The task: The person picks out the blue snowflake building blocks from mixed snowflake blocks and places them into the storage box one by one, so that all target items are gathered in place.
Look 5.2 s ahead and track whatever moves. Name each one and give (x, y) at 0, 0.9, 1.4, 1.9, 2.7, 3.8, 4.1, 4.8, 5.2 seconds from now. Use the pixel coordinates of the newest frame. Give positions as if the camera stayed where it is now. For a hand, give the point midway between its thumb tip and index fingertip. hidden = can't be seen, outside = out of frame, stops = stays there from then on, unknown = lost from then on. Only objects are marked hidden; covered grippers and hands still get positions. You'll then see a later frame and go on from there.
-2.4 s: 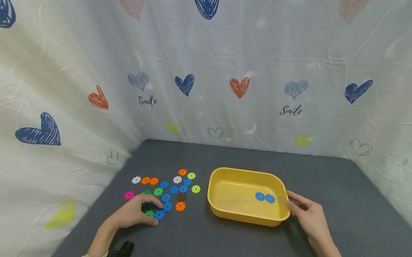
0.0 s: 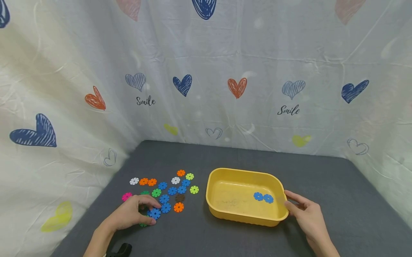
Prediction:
blue snowflake block: (155, 213) (155, 213) (155, 212) (154, 211) (154, 202) (154, 194) (155, 194) (163, 193) (177, 194)
left hand: (157, 215) (157, 214) (156, 215) (156, 213) (155, 203) (155, 195) (157, 195) (164, 194) (178, 196)

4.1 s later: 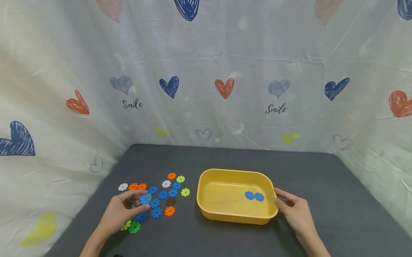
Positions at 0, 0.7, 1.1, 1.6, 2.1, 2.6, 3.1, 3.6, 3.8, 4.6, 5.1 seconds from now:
blue snowflake block: (145, 199) (153, 198) (167, 198) (185, 194) (201, 192) (211, 190) (221, 192) (231, 193) (234, 194) (238, 194) (239, 195)
left hand: (147, 200) (154, 199) (168, 199) (185, 196) (202, 194) (213, 193) (223, 194) (233, 195) (236, 196) (240, 196) (239, 195)

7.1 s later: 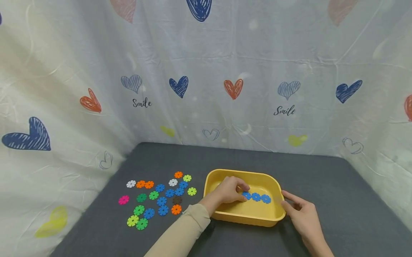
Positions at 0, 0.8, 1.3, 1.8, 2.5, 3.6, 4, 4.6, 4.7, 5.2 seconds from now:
left hand: (247, 196) (247, 196) (247, 195) (247, 194) (246, 194) (199, 184) (166, 196) (151, 210) stops

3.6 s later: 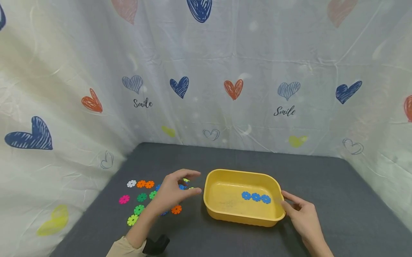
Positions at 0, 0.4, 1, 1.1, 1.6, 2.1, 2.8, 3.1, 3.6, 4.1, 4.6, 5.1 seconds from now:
left hand: (199, 183) (166, 196) (151, 209) stops

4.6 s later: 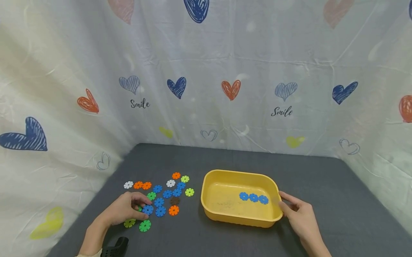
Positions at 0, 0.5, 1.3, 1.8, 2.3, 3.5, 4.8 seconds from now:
blue snowflake block: (148, 210) (148, 209) (149, 207) (149, 202) (152, 196) (160, 194) (171, 193)
left hand: (148, 211) (148, 210) (149, 209) (149, 204) (153, 198) (161, 197) (172, 194)

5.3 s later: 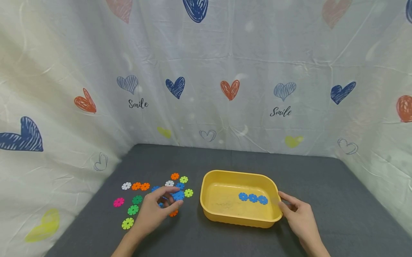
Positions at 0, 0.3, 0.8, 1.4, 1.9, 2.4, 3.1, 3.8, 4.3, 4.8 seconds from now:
blue snowflake block: (178, 196) (181, 195) (187, 197) (202, 194) (221, 190) (232, 189) (233, 194) stops
left hand: (180, 197) (183, 196) (188, 198) (204, 194) (222, 191) (232, 190) stops

